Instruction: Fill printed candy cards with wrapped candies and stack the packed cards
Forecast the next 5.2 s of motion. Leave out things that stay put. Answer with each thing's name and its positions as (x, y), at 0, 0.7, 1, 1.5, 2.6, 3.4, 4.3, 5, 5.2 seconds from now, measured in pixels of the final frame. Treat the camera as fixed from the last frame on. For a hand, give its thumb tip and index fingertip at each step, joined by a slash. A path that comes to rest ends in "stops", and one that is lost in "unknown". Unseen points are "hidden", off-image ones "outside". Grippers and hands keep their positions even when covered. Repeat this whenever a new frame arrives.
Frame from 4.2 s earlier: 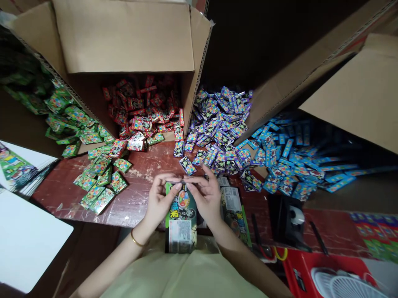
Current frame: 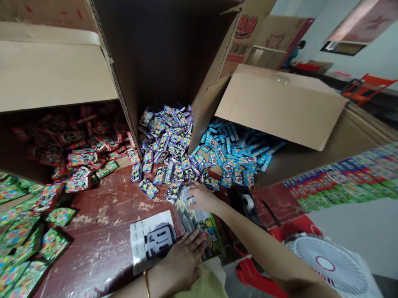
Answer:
printed green and black candy card: (200, 222) (189, 224) (180, 239) (169, 250) (145, 204) (141, 236) (138, 242) (119, 245) (108, 248)
blue wrapped candy: hidden hidden hidden hidden hidden (216, 154) (156, 208) hidden hidden
left hand: (203, 273)/(208, 242) (186, 205)/(187, 197) (179, 210)/(182, 218) (160, 234)/(154, 248) (142, 180)/(139, 184) (127, 204)/(136, 205) (142, 213)/(149, 213) (120, 216)/(121, 219) (106, 213)/(109, 218)
right hand: (189, 210)/(190, 201) (186, 200)/(190, 210) (186, 205)/(189, 209) (189, 206)/(192, 216) (156, 227)/(159, 221) (214, 157)/(219, 152) (151, 198)/(150, 204) (151, 183)/(153, 181) (166, 180)/(165, 162)

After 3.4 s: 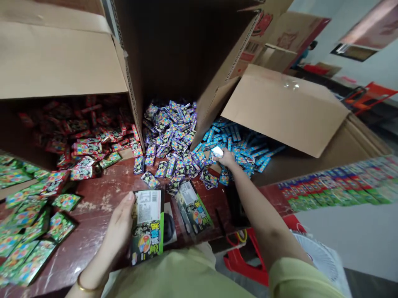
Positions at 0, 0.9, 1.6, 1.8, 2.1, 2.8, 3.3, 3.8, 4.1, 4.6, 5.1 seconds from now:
printed green and black candy card: (147, 225) (148, 229) (131, 231) (123, 233) (131, 230) (138, 230) (133, 230) (112, 244) (108, 245) (117, 238) (120, 240)
blue wrapped candy: (217, 152) (161, 201) hidden hidden hidden hidden hidden hidden hidden hidden hidden
purple wrapped candy: hidden hidden hidden (170, 167) (167, 167) (148, 165) (129, 187) hidden hidden hidden hidden
red wrapped candy: hidden hidden hidden hidden hidden hidden hidden (94, 150) (97, 155) (141, 159) (145, 168)
left hand: (133, 195)/(140, 197) (147, 204)/(153, 204) (127, 206)/(126, 208) (114, 203)/(115, 207) (126, 200)/(127, 205) (134, 202)/(137, 206) (123, 200)/(130, 206) (99, 212)/(92, 201) (99, 213)/(89, 211) (116, 207)/(106, 201) (118, 208)/(108, 199)
right hand: (215, 156)/(220, 150) (156, 192)/(155, 197) (156, 177)/(157, 175) (168, 174)/(168, 158) (173, 162)/(167, 164) (146, 169)/(149, 164) (133, 192)/(130, 185) (94, 156)/(90, 147) (97, 160)/(97, 153) (142, 156)/(140, 156) (145, 166)/(149, 163)

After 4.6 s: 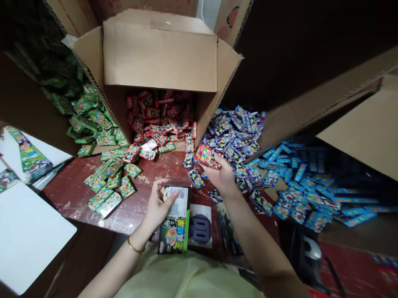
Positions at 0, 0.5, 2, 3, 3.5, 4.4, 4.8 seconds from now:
red wrapped candy: (207, 156) (205, 166) (189, 182) (182, 188) hidden hidden hidden
green wrapped candy: (166, 147) (166, 147) (166, 147) (166, 147) (164, 149) (182, 176) (181, 176)
left hand: (177, 192)/(167, 182) (178, 193)/(169, 182) (185, 200)/(176, 187) (182, 198)/(177, 181) (169, 192)/(161, 190) (176, 191)/(168, 183) (177, 192)/(168, 185)
right hand: (211, 155)/(206, 154) (207, 164)/(209, 162) (188, 188)/(177, 173) (187, 191)/(184, 186) (166, 156)/(164, 154) (185, 174)/(185, 169) (185, 176)/(184, 171)

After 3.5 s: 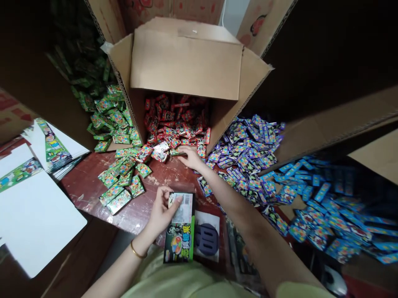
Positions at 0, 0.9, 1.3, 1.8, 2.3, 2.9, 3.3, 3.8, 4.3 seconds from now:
printed green and black candy card: (180, 227) (184, 228) (185, 229) (186, 231) (186, 232) (187, 234) (187, 234) (189, 236) (185, 231)
green wrapped candy: (176, 152) (196, 183) (196, 183) (193, 198) hidden hidden hidden hidden hidden
left hand: (180, 198)/(172, 194) (188, 197)/(180, 188) (189, 199)/(180, 190) (190, 200)/(184, 194) (188, 201)/(185, 198) (189, 196)/(187, 196) (187, 196)/(186, 198) (194, 197)/(192, 196) (187, 202)/(181, 197)
right hand: (178, 160)/(176, 158) (198, 181)/(197, 176) (198, 183)/(197, 177) (198, 203)/(196, 197) (199, 202)/(198, 200) (197, 200)/(197, 196) (197, 201)/(196, 199) (204, 204)/(203, 202) (203, 201)/(197, 201)

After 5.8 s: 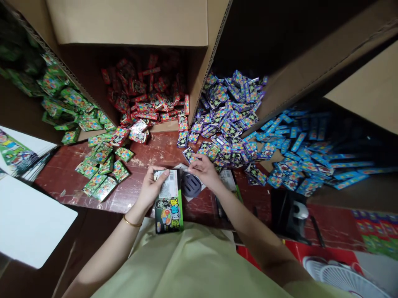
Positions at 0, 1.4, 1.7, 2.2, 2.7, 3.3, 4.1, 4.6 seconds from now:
printed green and black candy card: (169, 200) (175, 203) (183, 194) (185, 168) (190, 206) stops
white label sheet: (189, 180) hidden (188, 170) stops
left hand: (168, 172)/(163, 170) (186, 181)/(174, 167) (173, 202)/(171, 184) (166, 170)/(152, 160) (189, 183)/(179, 169) (191, 175)/(188, 173) (191, 171)/(191, 175) (203, 180)/(195, 173)
right hand: (189, 169)/(194, 156) (177, 170)/(178, 162) (193, 172)/(194, 154) (210, 178)/(215, 167) (199, 178)/(214, 162) (200, 173)/(211, 155) (207, 172)/(210, 162) (200, 169)/(204, 171)

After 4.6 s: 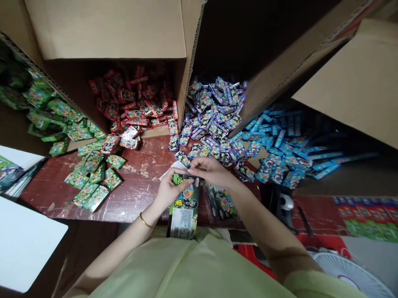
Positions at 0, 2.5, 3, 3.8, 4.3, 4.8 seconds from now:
white label sheet: (175, 170) (175, 170) (175, 170) (175, 175) (188, 179) (192, 182)
dark slotted plastic piece: (181, 189) (181, 189) (181, 189) (185, 203) (193, 206) (193, 206)
left hand: (192, 181)/(185, 175) (186, 180)/(178, 169) (165, 178)/(164, 173) (175, 164)/(166, 157) (185, 177)/(181, 160) (188, 179)/(181, 158)
right hand: (188, 170)/(192, 172) outside (219, 183)/(214, 177) (183, 210)/(182, 189) (210, 177)/(217, 174) (204, 183)/(200, 167)

